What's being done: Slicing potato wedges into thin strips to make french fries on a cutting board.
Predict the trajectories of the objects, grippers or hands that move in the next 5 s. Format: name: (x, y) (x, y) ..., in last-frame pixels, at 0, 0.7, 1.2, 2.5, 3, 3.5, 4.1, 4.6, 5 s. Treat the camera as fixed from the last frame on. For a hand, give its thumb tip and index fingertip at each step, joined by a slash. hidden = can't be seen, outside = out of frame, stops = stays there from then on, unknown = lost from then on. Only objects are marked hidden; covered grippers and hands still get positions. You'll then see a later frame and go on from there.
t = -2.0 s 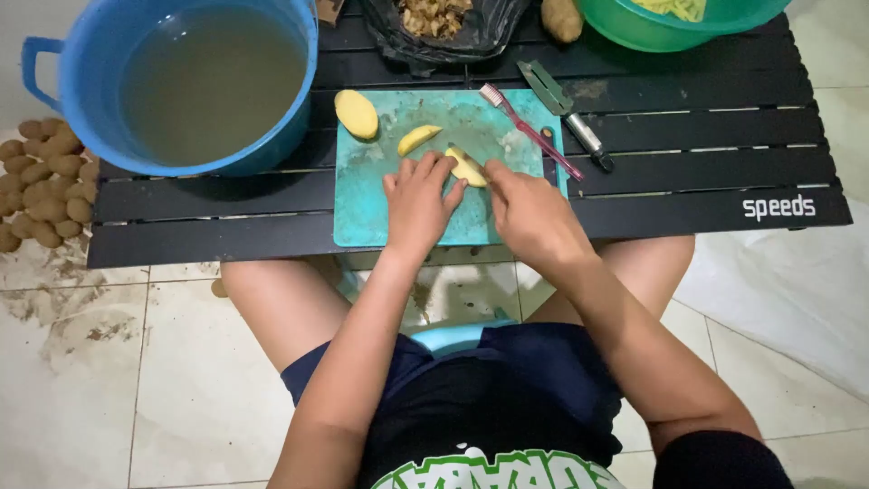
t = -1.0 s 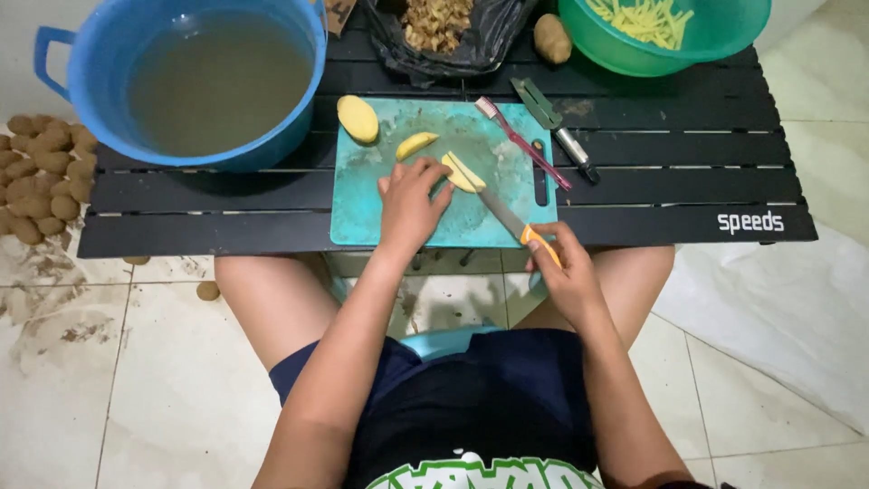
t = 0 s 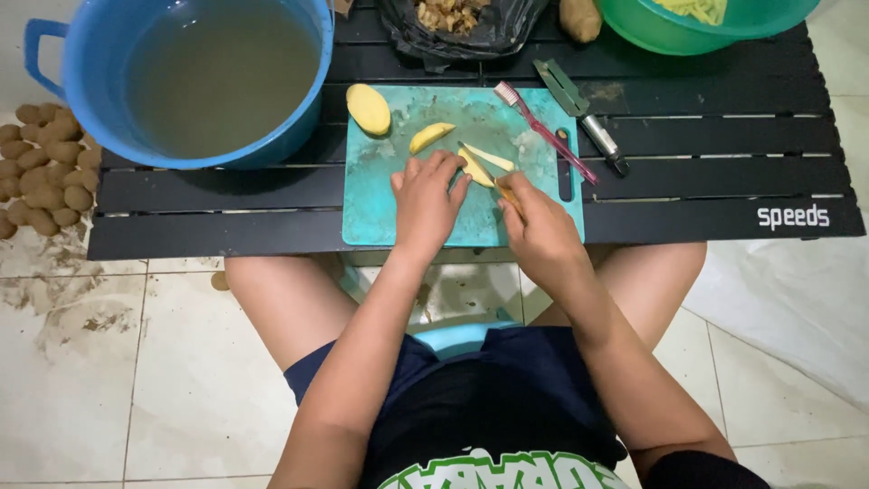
knife with orange handle: (502, 193) (533, 235) (510, 207) (502, 204) (499, 198) (513, 207) (550, 235) (538, 221) (517, 221)
right hand: (505, 205)/(496, 188) (538, 259)/(533, 239) (517, 229)/(510, 210) (498, 213)/(497, 196) (499, 213)/(496, 197) (517, 220)/(515, 207) (566, 253)/(561, 234) (548, 245)/(546, 224) (529, 242)/(523, 224)

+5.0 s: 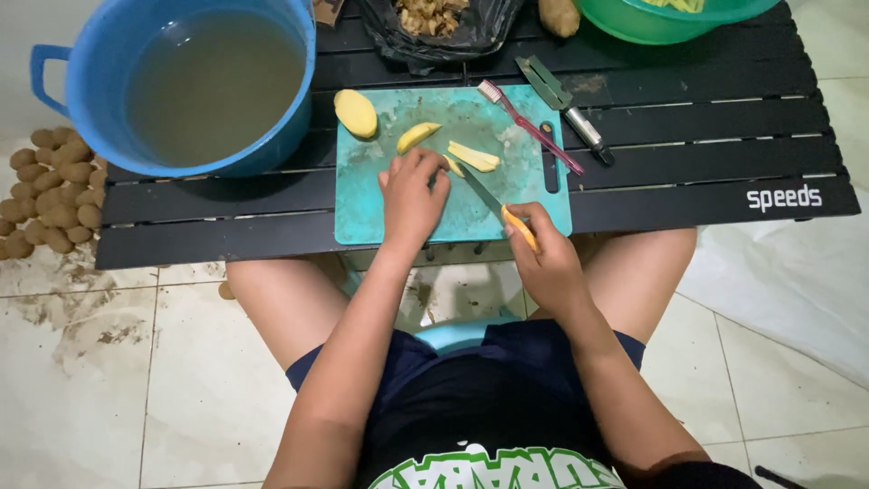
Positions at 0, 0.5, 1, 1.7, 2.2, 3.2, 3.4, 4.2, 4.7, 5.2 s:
knife with orange handle: (500, 212) (496, 198) (488, 189) (499, 200) (521, 213) (533, 202) (537, 209) (519, 187) (517, 180) (525, 181)
left hand: (444, 176)/(447, 175) (445, 175)/(450, 172) (450, 174)/(452, 168) (454, 174)/(453, 167) (439, 176)/(444, 173) (453, 186)/(465, 162) (451, 186)/(466, 168) (448, 184)/(457, 168) (447, 181)/(455, 162) (447, 181)/(458, 159)
right hand: (511, 231)/(506, 214) (511, 217)/(505, 201) (498, 210)/(493, 196) (507, 217)/(503, 203) (537, 227)/(530, 209) (545, 219)/(540, 199) (551, 226)/(545, 207) (533, 202)/(526, 184) (530, 198)/(523, 181) (541, 205)/(533, 186)

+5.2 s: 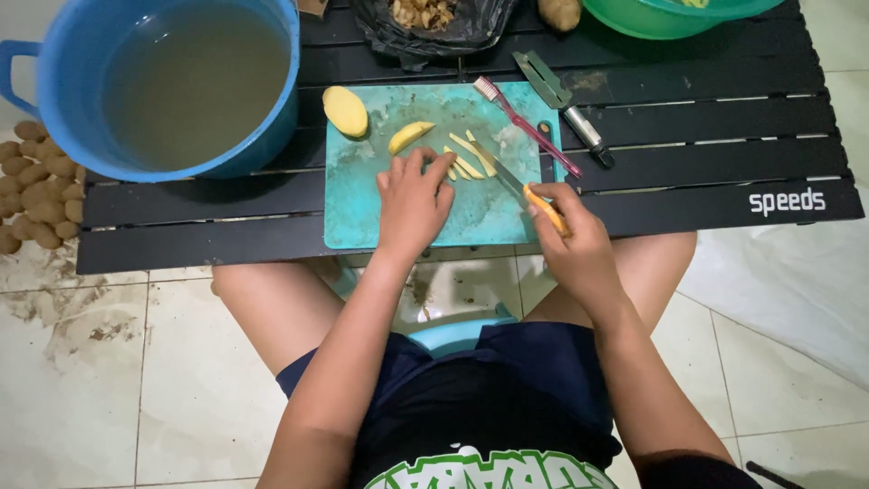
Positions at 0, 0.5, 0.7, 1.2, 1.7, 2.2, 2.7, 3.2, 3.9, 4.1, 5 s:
knife with orange handle: (521, 189) (489, 183) (489, 182) (485, 177) (503, 202) (544, 225) (539, 199) (530, 207) (505, 202) (501, 200) (494, 187)
right hand: (537, 214)/(529, 194) (501, 197)/(493, 180) (497, 197)/(490, 179) (494, 199)/(487, 188) (517, 221)/(506, 200) (562, 244)/(555, 218) (557, 222)/(549, 202) (543, 229)/(539, 209) (509, 222)/(508, 209) (505, 224)/(502, 209) (499, 206)/(495, 188)

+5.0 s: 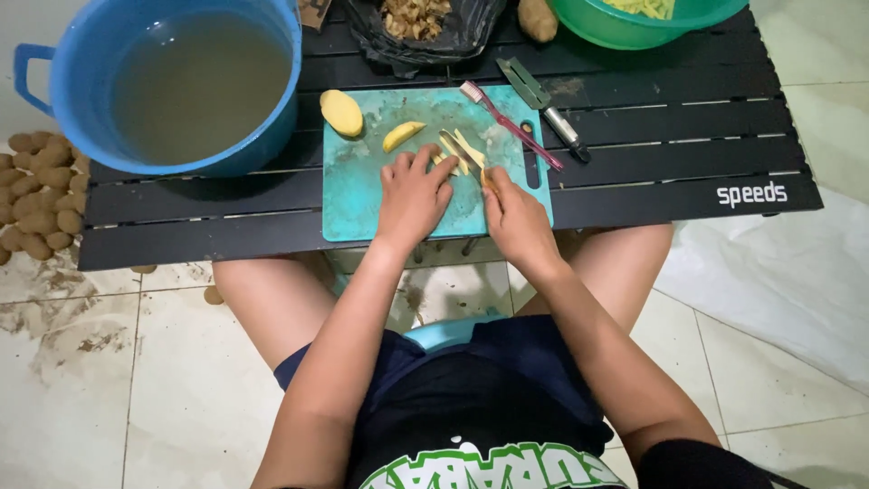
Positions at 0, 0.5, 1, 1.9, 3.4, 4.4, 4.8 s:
knife with orange handle: (482, 177) (501, 205) (516, 181) (484, 187) (653, 9) (627, 75) (507, 181)
bunch of thin potato strips: (460, 152) (459, 151) (455, 151) (449, 154) outside outside outside
left hand: (442, 185)/(453, 167) (440, 183)/(448, 169) (441, 183)/(439, 160) (435, 174)/(437, 152) (627, 37)/outside (399, 170)/(398, 145) (400, 178)/(397, 169)
right hand: (487, 193)/(483, 178) (511, 222)/(512, 208) (526, 198)/(523, 181) (496, 191)/(490, 182) (672, 16)/(678, 13) (609, 115)/(620, 83) (511, 203)/(514, 175)

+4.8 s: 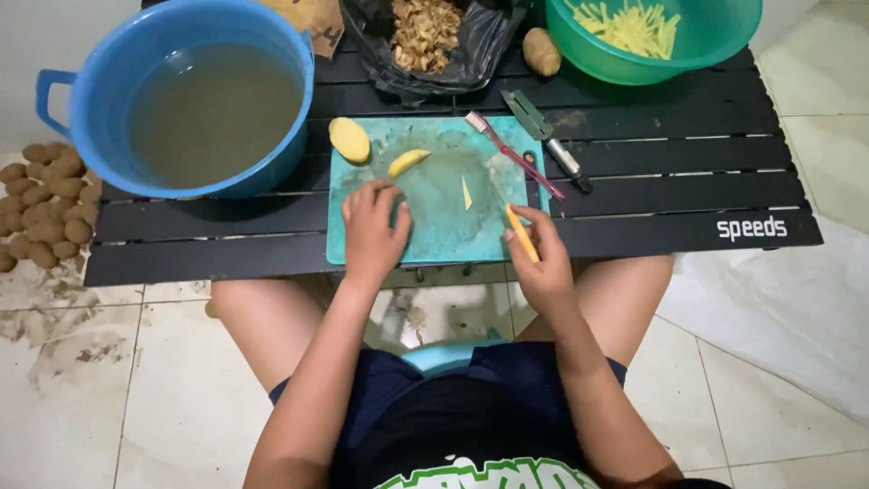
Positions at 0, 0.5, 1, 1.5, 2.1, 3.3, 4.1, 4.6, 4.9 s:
knife with orange handle: (509, 213) (528, 227) (533, 233) (532, 236) (498, 244) (482, 215) (463, 221) stops
yellow potato wedge: (407, 160) (407, 160) (407, 160) (407, 160) (409, 158) (448, 198) stops
small potato sliver: (466, 193) (466, 182) (552, 111) hidden hidden hidden hidden hidden hidden
left hand: (404, 206)/(402, 197) (478, 204)/(474, 198) (544, 128)/(539, 128) unknown
right hand: (513, 235)/(517, 207) (538, 247)/(542, 233) (539, 250)/(542, 238) (543, 257)/(544, 242) (509, 266)/(512, 251) (493, 238)/(490, 210) (471, 245)/(465, 230) stops

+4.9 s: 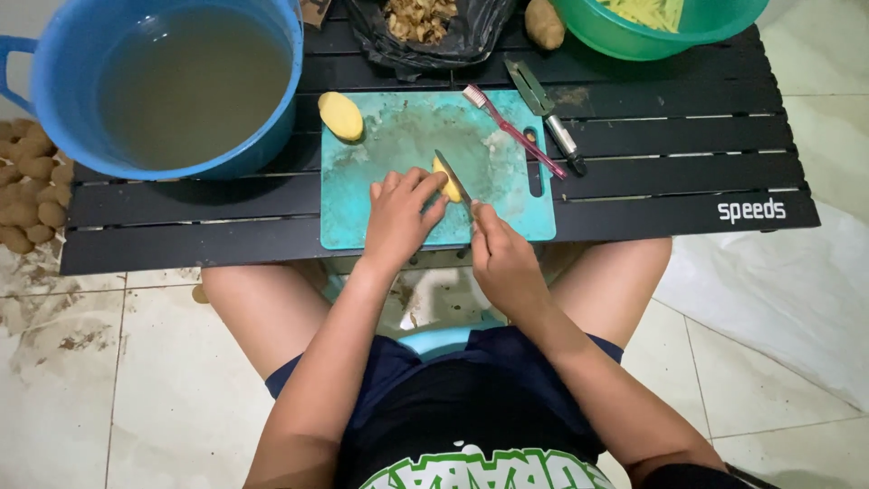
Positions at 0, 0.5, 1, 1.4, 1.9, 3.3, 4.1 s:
knife with orange handle: (466, 198) (463, 200) (462, 199) (454, 194) (469, 220) (546, 185) (527, 188)
yellow potato wedge: (447, 179) (446, 181) (447, 185) (443, 185) (455, 201) (397, 144) (396, 139)
flat potato slice: hidden hidden hidden hidden hidden (478, 206) (466, 174)
left hand: (446, 200)/(446, 185) (446, 204)/(445, 185) (447, 203)/(445, 184) (444, 202)/(442, 180) (447, 205)/(441, 189) (419, 172)/(410, 147) (459, 182)/(454, 179)
right hand: (475, 228)/(470, 211) (472, 232)/(466, 208) (467, 230)/(464, 199) (460, 226)/(459, 196) (471, 244)/(471, 217) (553, 206)/(562, 192) (536, 209)/(543, 197)

